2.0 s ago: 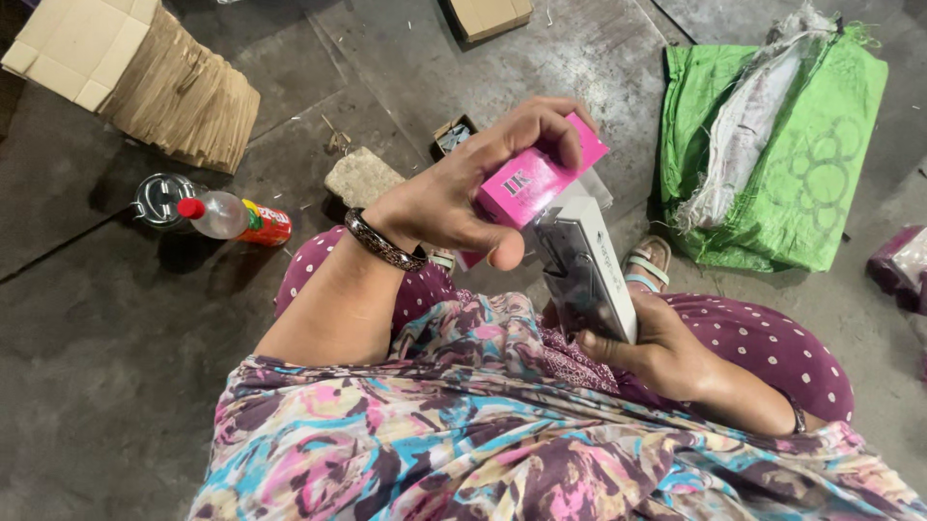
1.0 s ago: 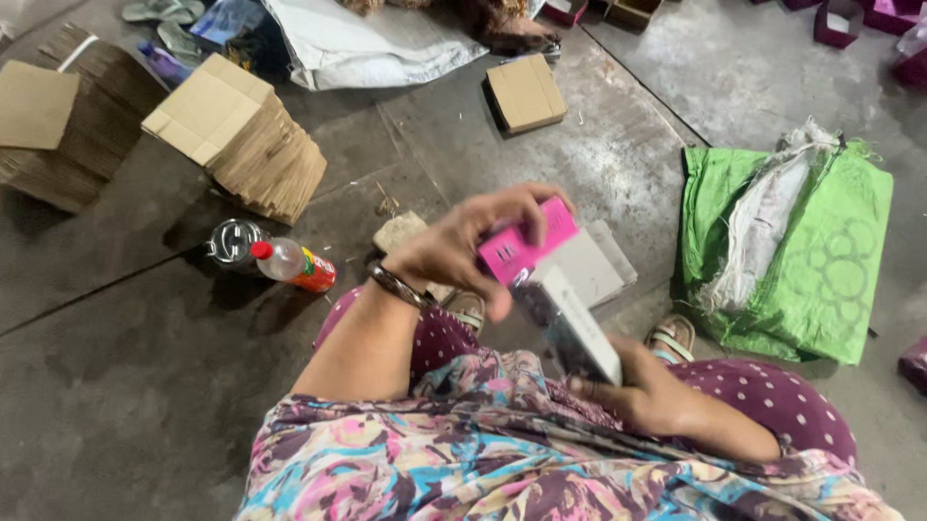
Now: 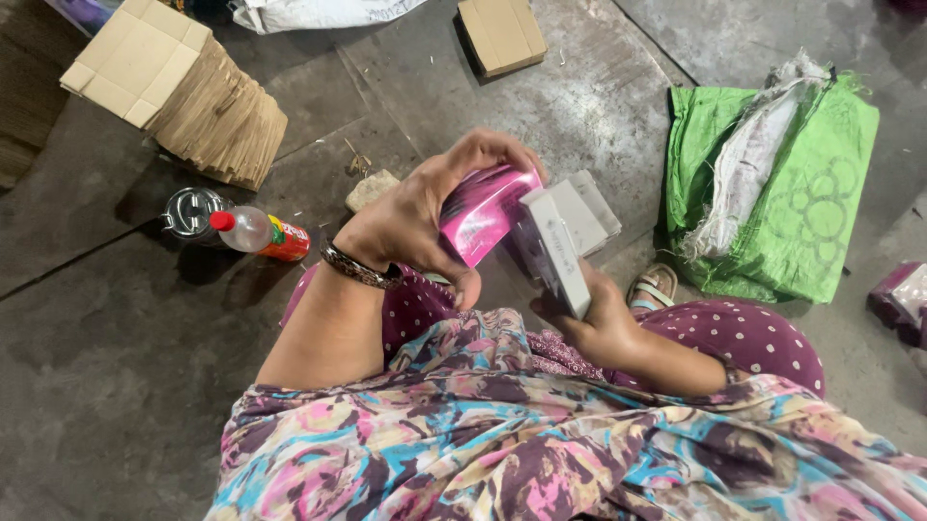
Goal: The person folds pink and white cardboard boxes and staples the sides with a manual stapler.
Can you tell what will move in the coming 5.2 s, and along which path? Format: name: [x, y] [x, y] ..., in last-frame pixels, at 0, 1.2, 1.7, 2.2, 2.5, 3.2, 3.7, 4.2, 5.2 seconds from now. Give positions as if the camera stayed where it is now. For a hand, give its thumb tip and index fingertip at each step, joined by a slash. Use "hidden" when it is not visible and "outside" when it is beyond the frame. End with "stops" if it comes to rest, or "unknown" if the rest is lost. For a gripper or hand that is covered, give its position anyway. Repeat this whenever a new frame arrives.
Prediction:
metal plier stapler: [553, 253] [729, 146] [690, 137] [728, 150] [715, 167] [720, 168] [645, 164] [588, 277] [572, 277]
pink and white cardboard box: [488, 213] [616, 191] [607, 198] [587, 236] [574, 257] [591, 253] [526, 210] [510, 215] [483, 212]
left hand: [470, 308]/[517, 180] [601, 239]/[567, 121] [586, 193]/[592, 180] [519, 134]/[579, 174] [564, 166]/[594, 175] [524, 183]/[619, 186] [485, 191]/[539, 145] [459, 243]/[525, 187] [425, 252]/[497, 189]
right hand: [537, 306]/[540, 273] [646, 217]/[668, 175] [629, 249]/[619, 223] [621, 220]/[657, 171] [619, 238]/[641, 185] [653, 206]/[693, 172] [615, 207]/[605, 189] [585, 338]/[569, 300] [567, 354]/[551, 322]

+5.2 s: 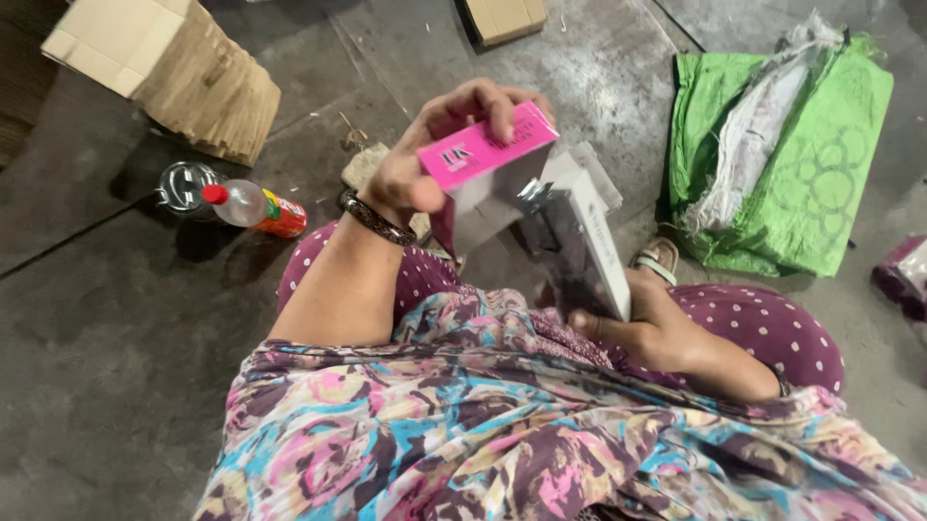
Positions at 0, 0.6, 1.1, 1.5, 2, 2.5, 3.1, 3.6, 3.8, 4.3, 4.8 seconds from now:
metal plier stapler: [578, 246] [587, 246] [562, 243] [698, 212] [713, 265] [754, 238] [791, 216] [791, 232] [787, 218] [778, 198] [783, 177]
pink and white cardboard box: [485, 174] [502, 194] [505, 197] [519, 146] [616, 151] hidden hidden hidden hidden hidden hidden
pink and white cardboard box blank: [591, 177] [591, 177] [591, 177] [591, 177] [591, 177] [591, 177] [591, 177] [591, 177] [591, 177] [549, 147] [567, 134]
left hand: [424, 216]/[499, 150] [466, 276]/[507, 194] [483, 284]/[536, 160] [522, 217]/[534, 96] [612, 160]/[630, 121] [651, 136]/[665, 72] [570, 211]/[557, 157] [562, 204]/[553, 160] [560, 214]/[553, 159] [542, 194]/[542, 183] [549, 174]/[549, 165]
right hand: [573, 324]/[556, 293] [578, 316]/[561, 291] [549, 307]/[554, 281] [659, 274]/[640, 230] [684, 351]/[656, 316] [710, 288]/[693, 250] [724, 258]/[712, 236] [719, 279]/[715, 249] [716, 275]/[713, 239] [711, 254]/[705, 219] [701, 259]/[702, 204]

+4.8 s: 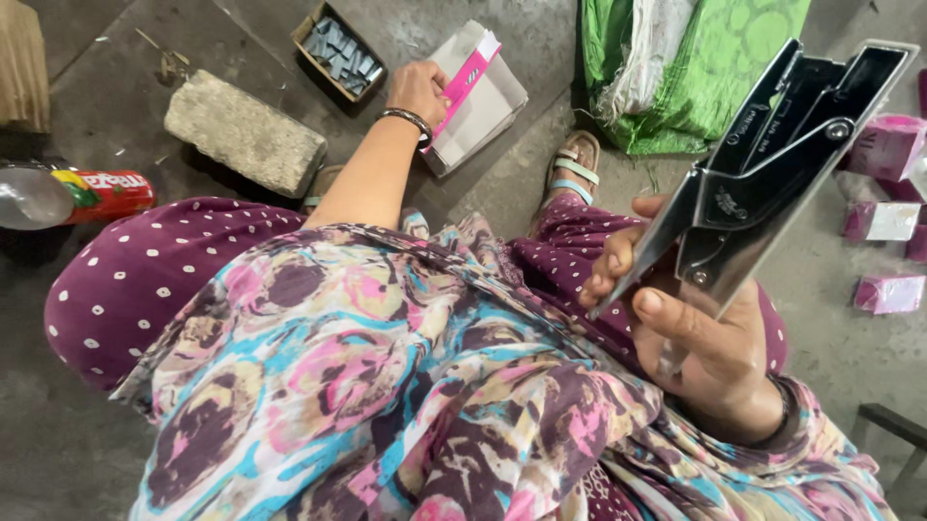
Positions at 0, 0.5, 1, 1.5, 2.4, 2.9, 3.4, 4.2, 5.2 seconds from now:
metal plier stapler: [760, 181] [743, 177] [734, 168] [731, 178] [725, 172] [718, 168] [716, 167] outside [809, 56]
pink and white cardboard box blank: [456, 80] [462, 78] [431, 76] [440, 74] [442, 74] [441, 74] [437, 87] [532, 55] [636, 494]
left hand: [449, 99]/[447, 87] [460, 109]/[445, 90] [453, 140]/[450, 113] [432, 129]/[400, 41] [433, 129]/[397, 52] [435, 133]/[400, 51] [428, 109]/[410, 86] [449, 53]/outside [431, 71]/[492, 66]
right hand: [649, 303]/[646, 205] [632, 289]/[639, 199] [640, 274]/[634, 191] [643, 282]/[637, 205] [645, 272]/[635, 198] [641, 270]/[630, 196] [639, 267]/[628, 197] [790, 258]/[789, 155] [653, 176]/[661, 126]

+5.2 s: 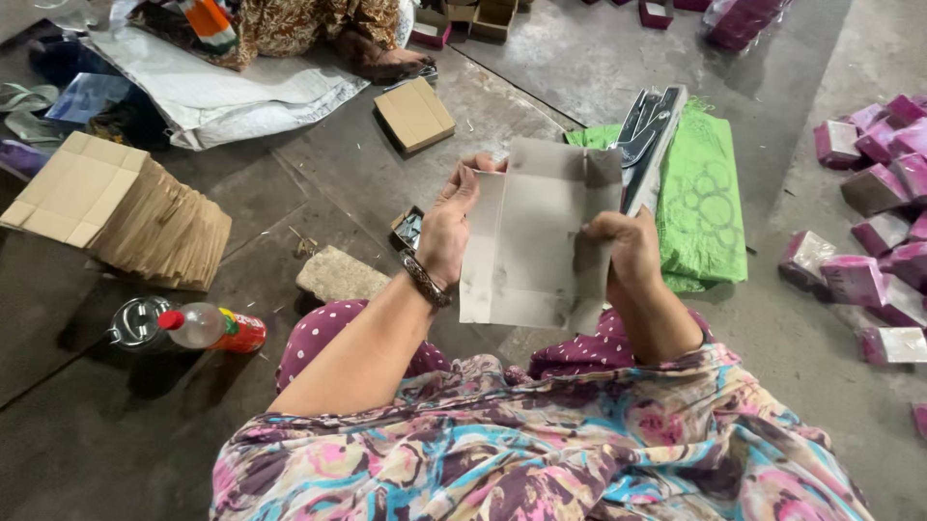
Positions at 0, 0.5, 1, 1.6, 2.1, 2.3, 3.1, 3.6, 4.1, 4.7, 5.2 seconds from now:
metal plier stapler: [647, 152] [578, 137] [575, 145] [627, 143] [627, 166] [607, 192] [594, 207] [579, 193] [561, 188] [539, 192] [537, 221]
pink and white cardboard box blank: [536, 236] [503, 236] [502, 244] [517, 257] [497, 279] [499, 269] [517, 287] [515, 290] [508, 279] [493, 270] [437, 229]
left hand: [465, 168]/[492, 167] [444, 169]/[484, 168] [443, 189]/[469, 221] [449, 169]/[502, 181] [489, 186]/[526, 190] [482, 183]/[489, 159] [468, 255]/[553, 215] [468, 233]/[533, 214] [461, 210]/[512, 210] [467, 251]/[500, 204] [402, 237]/[437, 163]
right hand: [594, 222]/[594, 198] [537, 226]/[539, 185] [534, 235]/[532, 187] [561, 230]/[566, 181] [563, 243]/[559, 191] [546, 242]/[562, 196] [567, 229]/[596, 190] [561, 219]/[581, 179] [545, 216]/[566, 173] [524, 221]/[554, 178] [535, 264]/[513, 240]

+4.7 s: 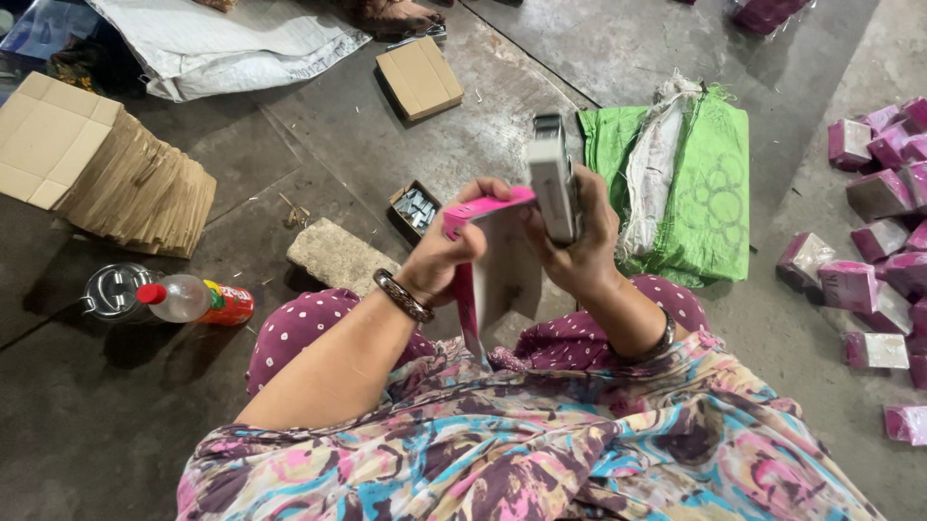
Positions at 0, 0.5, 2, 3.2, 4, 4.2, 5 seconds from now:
metal plier stapler: [550, 181] [545, 210] [509, 276] [489, 302] [517, 263] [512, 265] [579, 190]
pink and white cardboard box blank: [495, 263] [438, 219] [445, 218] [460, 225] [433, 235] [430, 233] [451, 156]
left hand: [469, 245]/[508, 192] [400, 229]/[442, 144] [402, 240]/[463, 174] [436, 310]/[462, 236] [417, 297]/[443, 233] [415, 297]/[440, 229] [474, 215]/[395, 91]
right hand: [532, 211]/[568, 167] [539, 256]/[518, 228] [517, 344]/[506, 322] [490, 360]/[491, 339] [521, 325]/[505, 300] [517, 324]/[506, 299] [576, 203]/[554, 213]

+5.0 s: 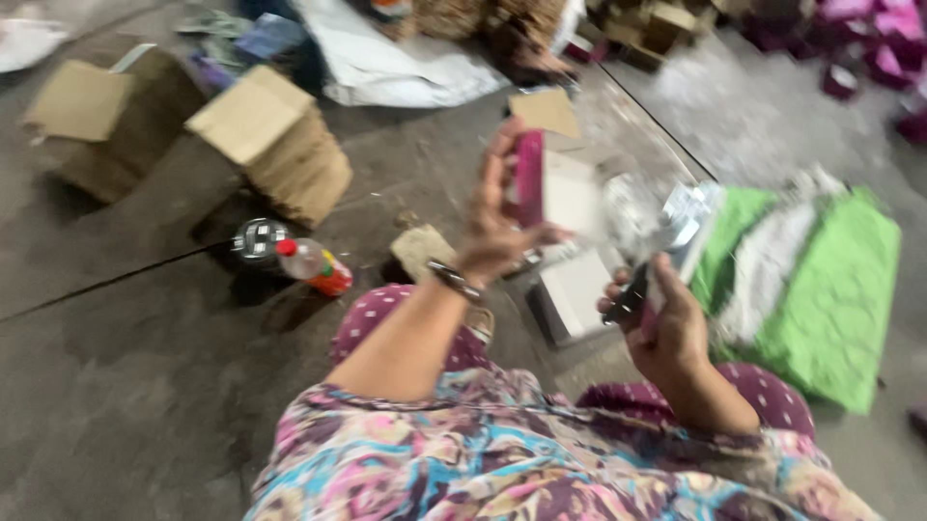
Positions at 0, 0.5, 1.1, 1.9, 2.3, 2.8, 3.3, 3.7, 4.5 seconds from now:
metal plier stapler: [669, 246] [739, 210] [673, 215] [701, 237] [707, 255] [647, 255] [621, 254] [626, 253] [634, 251]
pink and white cardboard box blank: [558, 188] [647, 213] [590, 263] [573, 298] [588, 315] [567, 309] [561, 320] [563, 322] [579, 326]
left hand: [568, 244]/[521, 125] [613, 307]/[595, 216] [566, 246]/[576, 195] [526, 210]/[539, 252] [577, 232]/[604, 252] [554, 221]/[571, 224] [557, 242]/[572, 245] [557, 251]/[581, 243] [582, 286]/[620, 275]
right hand: [664, 258]/[639, 263] [662, 242]/[671, 227] [617, 266]/[625, 241] [621, 283]/[652, 247] [640, 297]/[664, 250] [623, 299]/[654, 252] [590, 312]/[627, 250] [615, 312]/[618, 260] [611, 283]/[643, 244]

